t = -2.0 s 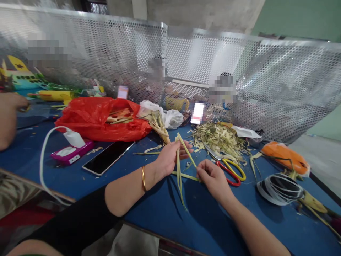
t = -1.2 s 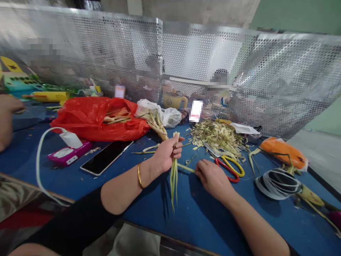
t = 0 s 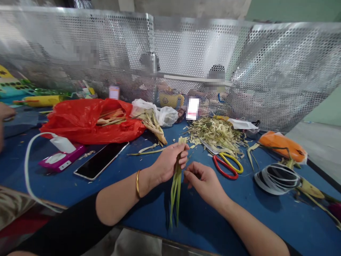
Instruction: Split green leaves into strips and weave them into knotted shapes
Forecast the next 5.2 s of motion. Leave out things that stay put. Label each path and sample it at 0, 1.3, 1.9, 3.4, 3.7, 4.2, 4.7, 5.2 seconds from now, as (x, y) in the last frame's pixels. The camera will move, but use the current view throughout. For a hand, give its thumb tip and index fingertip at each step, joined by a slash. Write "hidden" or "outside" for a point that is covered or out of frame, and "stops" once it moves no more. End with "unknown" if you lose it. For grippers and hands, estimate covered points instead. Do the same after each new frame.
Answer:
bunch of green leaf strips: (176, 178) (170, 196) (170, 196) (220, 138) (189, 147) (176, 167) (189, 159) (194, 165)
left hand: (188, 144)/(188, 148) (198, 160)/(195, 168) (200, 155)/(197, 177) (181, 138)/(183, 140) (198, 156)/(201, 163) (178, 142)/(178, 144) (195, 161)/(189, 171) (199, 161)/(195, 174)
right hand: (186, 170)/(187, 176) (196, 160)/(189, 151) (194, 162)/(191, 161) (245, 142)/(244, 148) (195, 171)/(193, 172) (174, 202)/(176, 200) (195, 160)/(195, 156) (198, 159)/(201, 165)

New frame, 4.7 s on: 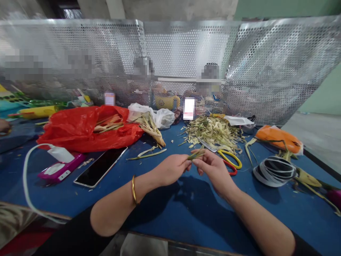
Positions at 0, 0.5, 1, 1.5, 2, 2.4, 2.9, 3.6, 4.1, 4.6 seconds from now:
bunch of green leaf strips: (188, 159) (193, 164) (180, 162) (176, 164) (172, 166) (172, 167) (171, 177) (171, 192) (167, 184) (190, 195)
red and yellow handled scissors: (225, 157) (225, 157) (225, 157) (225, 157) (225, 157) (225, 157) (225, 157) (225, 157) (225, 157) (196, 154)
black spool of white wire: (274, 172) (274, 172) (274, 172) (274, 172) (274, 172) (274, 172) (266, 165) (239, 157) (240, 160) (247, 167)
thin piece of white wire: hidden hidden hidden hidden hidden hidden (235, 169) (212, 180) (191, 191) (209, 185)
left hand: (193, 160)/(188, 170) (197, 160)/(194, 173) (190, 159)/(188, 168) (191, 160)/(188, 167) (190, 158)/(187, 165) (190, 159)/(187, 167) (195, 165)/(190, 172) (198, 172)/(193, 177) (193, 165)/(189, 169) (203, 197)/(199, 205)
right hand: (192, 159)/(193, 155) (196, 157)/(199, 164) (222, 156)/(222, 155) (223, 164)/(222, 157) (236, 164)/(233, 162) (232, 168)/(232, 171) (227, 177)/(226, 182) (179, 215)/(180, 217) (238, 157)/(244, 148) (206, 163)/(207, 154)

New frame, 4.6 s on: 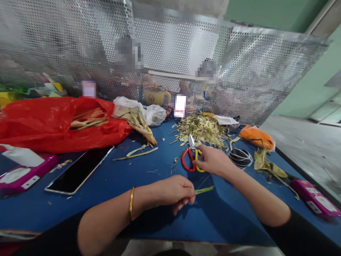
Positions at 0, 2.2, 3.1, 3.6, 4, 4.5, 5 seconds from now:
bunch of green leaf strips: (184, 194) (198, 203) (197, 201) (196, 192) (163, 181) stops
red and yellow handled scissors: (192, 155) (186, 163) (180, 157) (204, 164) (236, 164) (245, 207) (227, 186)
thin piece of white wire: (202, 183) (203, 182) (202, 180) (201, 179) (195, 166) (184, 177) (183, 180)
left hand: (197, 195)/(193, 203) (194, 206)/(192, 213) (194, 204)/(192, 212) (194, 197)/(192, 202) (187, 163)/(183, 168) (185, 159)/(181, 165) (185, 160)/(181, 168)
right hand: (198, 161)/(199, 152) (188, 167)/(180, 167) (181, 158)/(179, 157) (205, 162)/(199, 156) (228, 161)/(216, 154) (247, 201)/(224, 199) (215, 184)/(213, 185)

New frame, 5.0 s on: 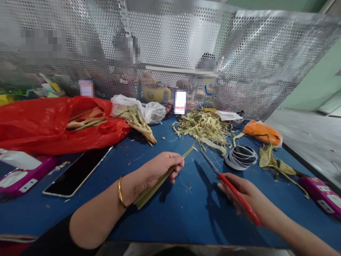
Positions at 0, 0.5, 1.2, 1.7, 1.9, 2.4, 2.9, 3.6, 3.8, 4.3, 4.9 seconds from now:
bunch of green leaf strips: (163, 180) (164, 176) (170, 178) (166, 178) (167, 179) (166, 179) (166, 179) (171, 176) (174, 162) (172, 173) (161, 170)
red and yellow handled scissors: (230, 187) (217, 186) (224, 186) stops
thin piece of white wire: (184, 181) (184, 180) (188, 167) (189, 165) (189, 167) (190, 161) (191, 157) (192, 165) (191, 156) (193, 167) hidden
left hand: (185, 160)/(181, 168) (187, 160)/(183, 168) (193, 163)/(191, 171) (188, 159)/(187, 165) (189, 161)/(187, 166) (188, 158)/(189, 162) (188, 160)/(187, 165) (187, 173)/(187, 181) (186, 160)/(185, 166) (187, 175)/(187, 179) (182, 160)/(183, 166)
right hand: (217, 184)/(216, 184) (205, 175)/(203, 170) (189, 159)/(189, 160) (188, 161)/(189, 166) (187, 162)/(185, 164) (191, 157)/(193, 164) (197, 150)/(199, 157) (198, 154)/(199, 159) (194, 155)/(197, 161) (195, 159)/(198, 165) (189, 169)/(190, 179)

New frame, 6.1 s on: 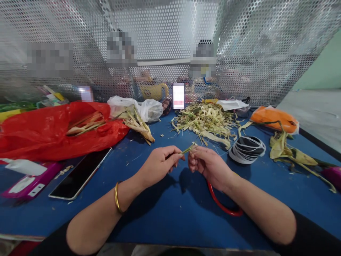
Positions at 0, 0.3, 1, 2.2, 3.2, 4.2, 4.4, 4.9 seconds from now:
bunch of green leaf strips: (178, 155) (158, 163) (176, 155) (178, 159) (161, 173) (172, 200) stops
thin piece of white wire: (186, 156) (181, 158) (182, 156) (182, 160) (185, 157) (186, 161) (185, 163) (186, 159)
left hand: (182, 155)/(183, 162) (177, 155)/(179, 158) (180, 154)/(180, 159) (181, 158)/(182, 163) (181, 163)/(183, 166) (183, 162)/(187, 169) (182, 165)/(184, 171) (184, 157)/(183, 164)
right hand: (190, 152)/(193, 158) (183, 165)/(186, 175) (188, 152)/(188, 159) (188, 155)/(188, 157) (187, 158)/(183, 157) (188, 157)/(189, 161) stops

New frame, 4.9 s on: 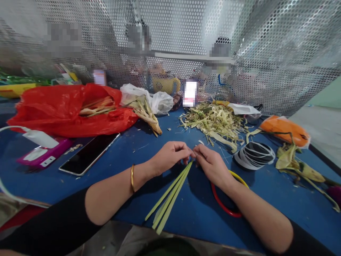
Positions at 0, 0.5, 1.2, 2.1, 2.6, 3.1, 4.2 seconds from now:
thin piece of white wire: (193, 155) (192, 153) (191, 156) (188, 160) (188, 162) (188, 161) (189, 154)
left hand: (192, 153)/(190, 159) (193, 151)/(188, 158) (192, 163)/(191, 165) (191, 156)/(189, 156) (191, 158)/(189, 157) (191, 157)/(187, 156) (192, 153)/(187, 155)
right hand: (195, 153)/(196, 160) (194, 156)/(194, 157) (192, 156)/(190, 158) (191, 160)/(192, 164) (190, 163)/(195, 169) (189, 166)/(194, 172) (189, 155)/(193, 162)

